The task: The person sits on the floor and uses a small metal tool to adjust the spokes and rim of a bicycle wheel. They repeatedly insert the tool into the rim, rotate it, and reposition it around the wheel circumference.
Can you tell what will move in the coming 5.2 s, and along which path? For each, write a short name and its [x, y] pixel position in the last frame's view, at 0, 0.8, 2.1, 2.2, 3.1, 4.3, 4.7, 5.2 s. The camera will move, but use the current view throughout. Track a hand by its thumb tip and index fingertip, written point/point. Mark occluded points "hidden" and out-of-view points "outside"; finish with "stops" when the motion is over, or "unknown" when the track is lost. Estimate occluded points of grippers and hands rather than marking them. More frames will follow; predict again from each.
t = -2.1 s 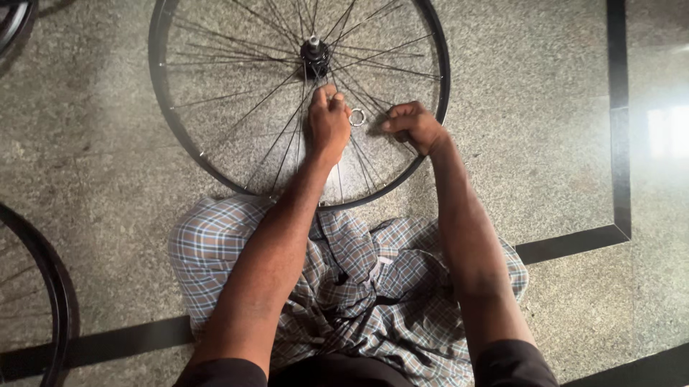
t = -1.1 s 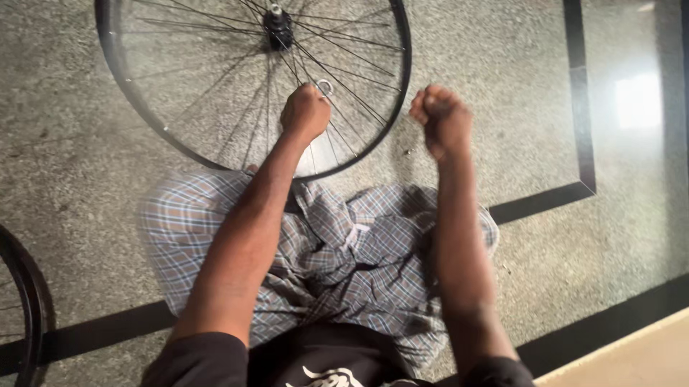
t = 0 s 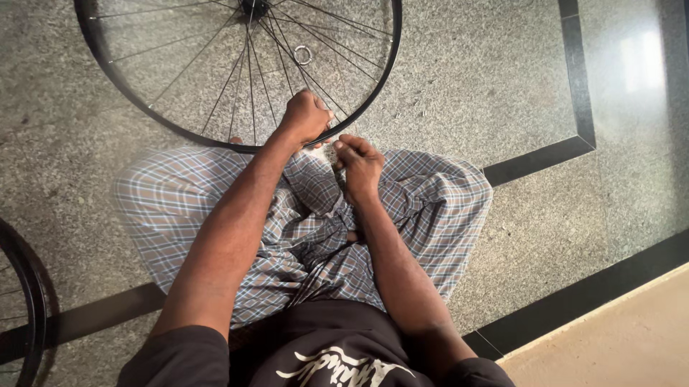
left hand: [332, 111]/[324, 116] [334, 104]/[321, 103] [335, 125]/[325, 135] [336, 127]/[329, 133] [338, 118]/[324, 130] [308, 136]/[298, 147] [302, 128]/[296, 117] [317, 127]/[308, 122]
right hand: [340, 145]/[339, 139] [335, 134]/[339, 132] [337, 137]/[340, 138] [337, 138]/[341, 137] [337, 138]/[341, 137] [387, 128]/[387, 118] [387, 122]/[381, 113] [365, 113]/[362, 111]

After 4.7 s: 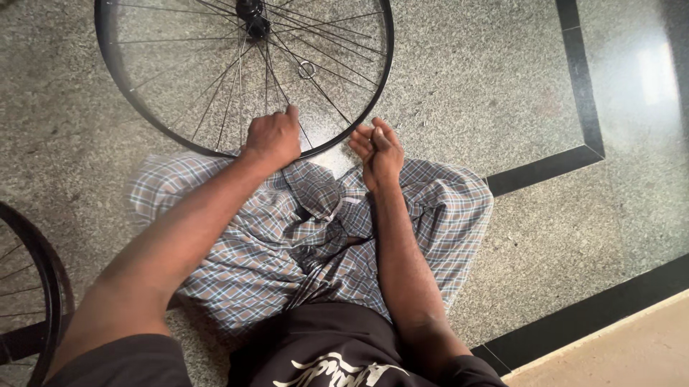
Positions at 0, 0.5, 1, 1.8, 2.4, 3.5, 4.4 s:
black spoked bicycle wheel: [254, 22] [247, 20] [235, 21] [231, 23] [234, 24] [237, 28] [241, 28]
left hand: [293, 137]/[288, 126] [308, 136]/[300, 130] [318, 131]/[317, 131] [323, 137]/[320, 144] [325, 136]/[322, 146] [325, 129]/[322, 138] [324, 131]/[324, 132]
right hand: [378, 130]/[373, 121] [356, 122]/[354, 119] [339, 149]/[339, 141] [325, 156]/[328, 152] [326, 157]/[330, 156] [332, 148]/[338, 145] [333, 147]/[335, 143]

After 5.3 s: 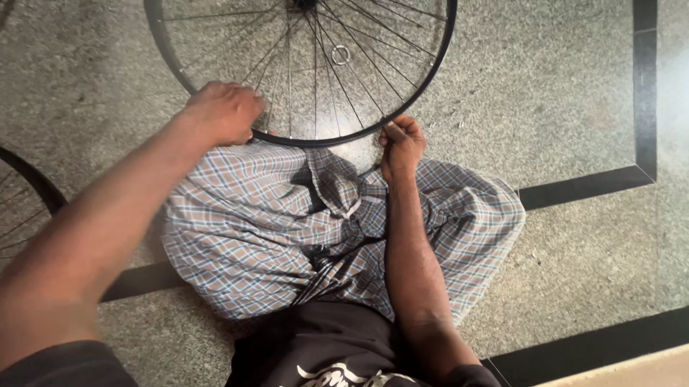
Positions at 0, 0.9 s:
left hand: [240, 127]/[248, 112] [229, 138]/[215, 117]

